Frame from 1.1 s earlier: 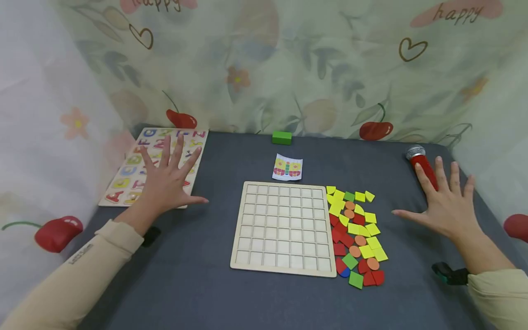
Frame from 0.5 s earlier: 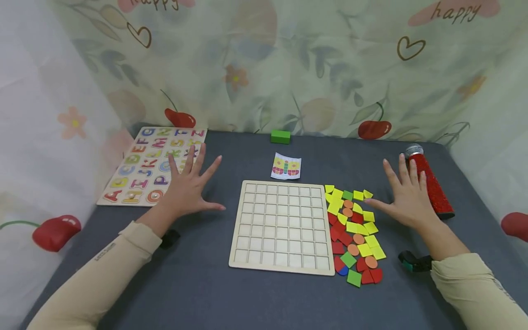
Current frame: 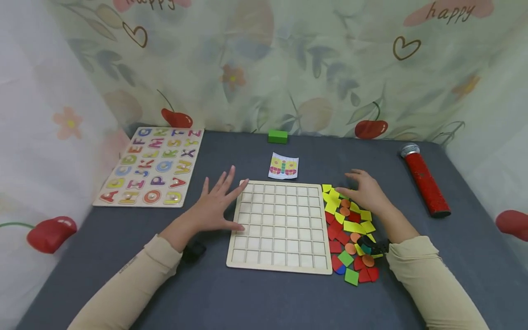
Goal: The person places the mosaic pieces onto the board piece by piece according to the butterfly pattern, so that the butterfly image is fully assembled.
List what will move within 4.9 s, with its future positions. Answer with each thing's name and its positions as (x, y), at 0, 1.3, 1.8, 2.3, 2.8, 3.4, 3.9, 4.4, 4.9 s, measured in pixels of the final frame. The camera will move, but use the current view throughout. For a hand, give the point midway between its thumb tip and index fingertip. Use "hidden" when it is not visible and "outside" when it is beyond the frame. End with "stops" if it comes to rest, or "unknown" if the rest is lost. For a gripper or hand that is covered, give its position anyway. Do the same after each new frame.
yellow curved mosaic tile: (327, 188) (327, 188) (325, 187) (326, 184) (320, 177) (282, 182) (254, 189) (247, 198) (247, 198)
right hand: (339, 181) (324, 186) (323, 187) (322, 183) (315, 175) (281, 178) (254, 185) (247, 193) (249, 191)

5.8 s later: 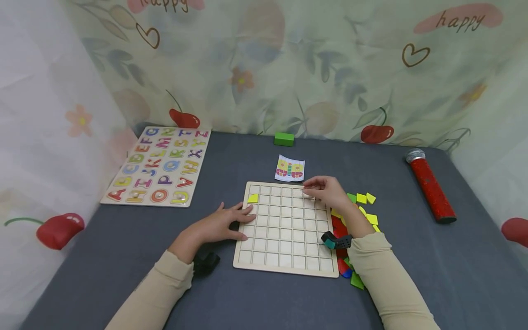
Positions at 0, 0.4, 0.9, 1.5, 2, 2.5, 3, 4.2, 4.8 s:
yellow square mosaic tile: hidden (336, 195) (337, 195) (337, 195) (329, 192) (307, 193) (278, 194) (264, 199) (264, 199)
right hand: (302, 187) (326, 188) (336, 193) (336, 192) (327, 188) (307, 188) (279, 190) (280, 192) (323, 193)

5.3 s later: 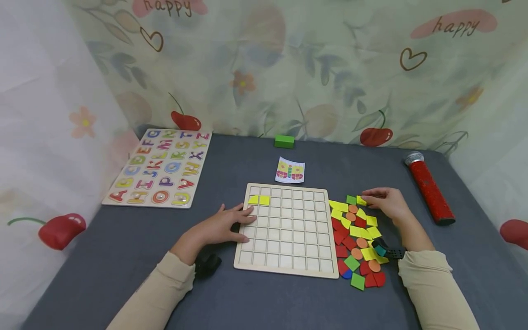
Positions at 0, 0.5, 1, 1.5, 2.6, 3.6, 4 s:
yellow curved mosaic tile: (370, 199) (370, 199) (369, 201) (350, 195) (290, 194) (276, 201) (275, 201)
right hand: (358, 193) (366, 198) (365, 197) (347, 192) (289, 191) (276, 199) (277, 199)

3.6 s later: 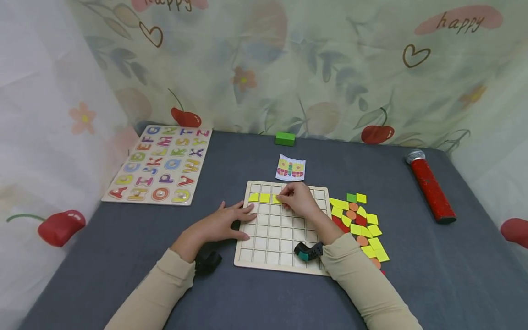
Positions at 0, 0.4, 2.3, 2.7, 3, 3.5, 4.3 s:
orange round mosaic tile: (354, 206) (354, 206) (354, 206) (353, 206) (354, 205) (344, 197) (303, 192)
right hand: (277, 197) (277, 197) (351, 203) (351, 204) (351, 203) (341, 193) (301, 187)

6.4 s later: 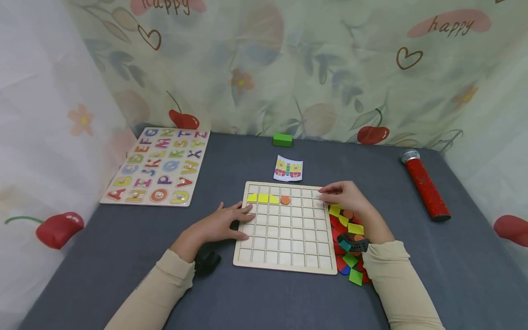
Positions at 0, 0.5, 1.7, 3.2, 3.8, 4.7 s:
yellow curved mosaic tile: (343, 221) (343, 221) (344, 220) (297, 202) stops
right hand: (318, 193) (347, 198) (340, 218) (295, 198) (319, 191) (354, 189)

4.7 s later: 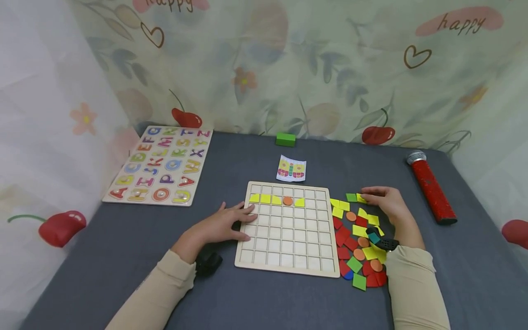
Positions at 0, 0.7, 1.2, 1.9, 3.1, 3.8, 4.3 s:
yellow square mosaic tile: (361, 198) (362, 198) (352, 193) (315, 199) (311, 203) stops
right hand: (358, 190) (358, 196) (351, 188) (314, 194) (336, 192) (358, 209) (357, 209)

